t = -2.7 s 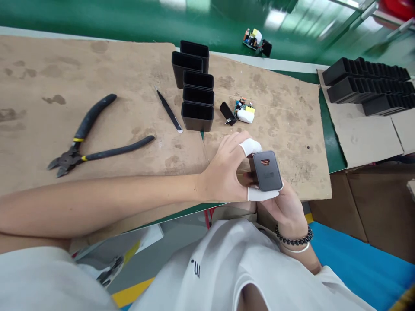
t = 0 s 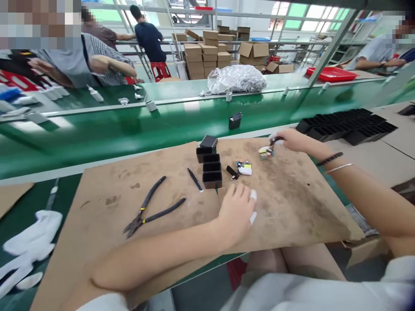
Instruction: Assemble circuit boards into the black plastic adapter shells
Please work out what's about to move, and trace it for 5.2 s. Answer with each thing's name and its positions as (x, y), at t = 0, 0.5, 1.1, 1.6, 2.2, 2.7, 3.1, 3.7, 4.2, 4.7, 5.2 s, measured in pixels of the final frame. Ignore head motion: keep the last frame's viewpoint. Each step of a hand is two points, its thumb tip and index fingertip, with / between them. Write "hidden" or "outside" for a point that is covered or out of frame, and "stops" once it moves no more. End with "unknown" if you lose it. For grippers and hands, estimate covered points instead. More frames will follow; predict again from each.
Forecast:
green circuit board with black plug cover: (267, 151) (278, 157) (298, 166) (289, 201) (277, 208) (277, 208) (277, 209) (277, 210) (275, 210) (275, 211) (276, 213)
black plastic adapter shell: (213, 179) (240, 189) (258, 203) (261, 204) (259, 205) (259, 207) (259, 206) (260, 206) (259, 207) (260, 208) (261, 210)
left hand: (248, 206)/(252, 197) (234, 196)/(235, 203) (265, 224)/(261, 177) (263, 220)/(265, 193) (262, 219)/(270, 195) (263, 220)/(271, 197) (264, 222)/(271, 198) (271, 225)/(271, 198) (270, 226)/(272, 199) (270, 229)/(272, 200) (270, 231)/(273, 202)

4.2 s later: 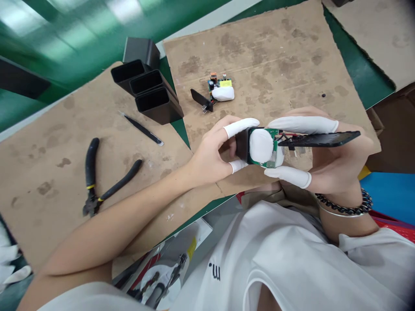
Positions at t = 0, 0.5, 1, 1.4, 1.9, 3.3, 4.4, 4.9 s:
green circuit board with black plug cover: (264, 146) (264, 148) (265, 151) (272, 153) (271, 148) (274, 146) (278, 140) (279, 140)
left hand: (260, 165)/(262, 127) (260, 169)/(262, 129) (260, 171)/(263, 132) (262, 174)/(260, 128) (260, 174)/(262, 126) (255, 172)/(258, 125) (253, 168)/(256, 121) (252, 171)/(259, 122)
right hand: (261, 171)/(268, 133) (263, 171)/(267, 135) (270, 163)/(270, 138) (280, 163)/(281, 141) (273, 170)/(280, 126) (269, 165)/(271, 132) (276, 161)/(286, 121) (276, 164)/(289, 122)

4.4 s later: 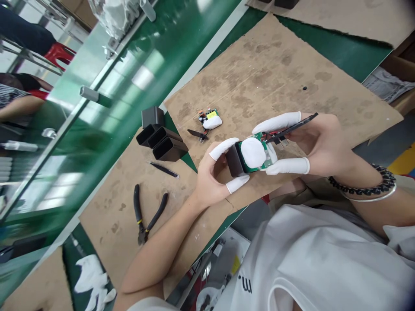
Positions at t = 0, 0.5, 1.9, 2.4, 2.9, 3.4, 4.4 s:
green circuit board with black plug cover: (256, 153) (256, 154) (249, 154) (248, 157) (249, 157) (249, 158) (241, 153)
left hand: (252, 180)/(239, 140) (251, 182)/(240, 140) (245, 183)/(235, 142) (246, 186)/(236, 142) (246, 186)/(236, 142) (246, 186)/(236, 141) (246, 180)/(234, 139)
right hand: (262, 171)/(256, 137) (263, 174)/(257, 137) (258, 162)/(248, 147) (253, 167)/(246, 150) (255, 168)/(247, 153) (254, 167)/(252, 151) (242, 164)/(247, 153)

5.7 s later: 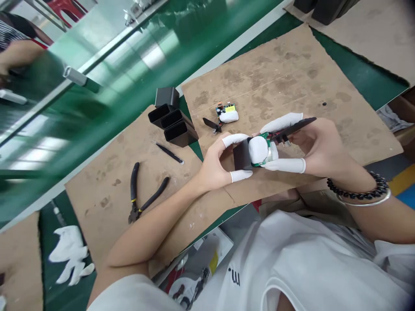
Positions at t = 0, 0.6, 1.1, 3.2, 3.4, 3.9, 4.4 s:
green circuit board with black plug cover: (261, 149) (311, 149) hidden outside outside (409, 147) (409, 150)
black plastic adapter shell: (242, 155) (265, 156) (321, 187) (347, 161) (345, 163) (345, 166) (342, 168)
left hand: (254, 173)/(249, 139) (281, 173)/(278, 147) (356, 223)/(326, 174) (406, 194)/(368, 152) (411, 193)/(370, 146) (403, 189)/(375, 143) (383, 184)/(372, 141)
right hand: (263, 165)/(267, 143) (308, 168)/(309, 129) unknown

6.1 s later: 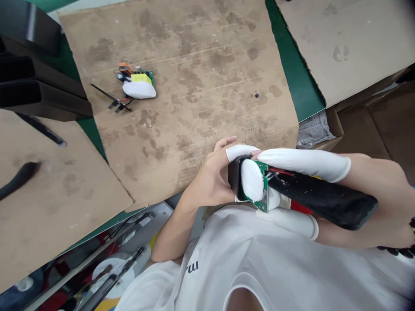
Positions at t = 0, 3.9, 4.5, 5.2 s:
green circuit board with black plug cover: (256, 182) outside stops
black plastic adapter shell: (236, 178) (251, 10) stops
black plastic adapter shell: hidden outside (142, 191) (190, 165)
left hand: (263, 207)/(258, 157) (83, 87)/(7, 69) (182, 175)/(138, 152) (216, 172)/(191, 137)
right hand: (262, 203)/(251, 167) (256, 25)/outside (213, 110)/(203, 113) (239, 158)/(221, 123)

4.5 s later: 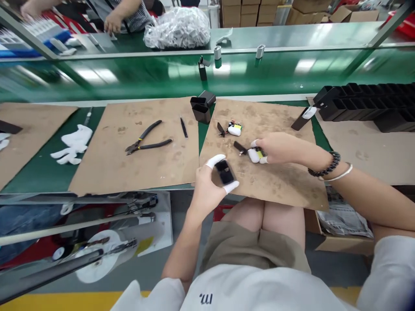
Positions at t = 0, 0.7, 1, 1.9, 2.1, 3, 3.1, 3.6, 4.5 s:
black plastic adapter shell: (225, 172) (248, 174) (263, 189) (291, 206) (286, 204) (274, 200) (270, 197) (263, 186) (264, 169)
green circuit board with black plug cover: (256, 155) (283, 166) (285, 194) (303, 212) (299, 208) (284, 209) (280, 203) (262, 185) (266, 165)
left hand: (232, 180)/(222, 156) (254, 189)/(250, 161) (270, 200)/(276, 169) (286, 209)/(309, 188) (288, 210)/(304, 187) (284, 210)/(284, 184) (280, 208)/(281, 181) (271, 201)/(267, 170) (268, 177)/(263, 156)
right hand: (265, 154)/(257, 154) (285, 175)/(276, 159) (286, 205)/(298, 177) (326, 235)/(348, 211) (325, 237)/(340, 208) (308, 230)/(320, 214) (298, 222)/(310, 203) (275, 211)/(283, 182) (277, 167)/(273, 167)

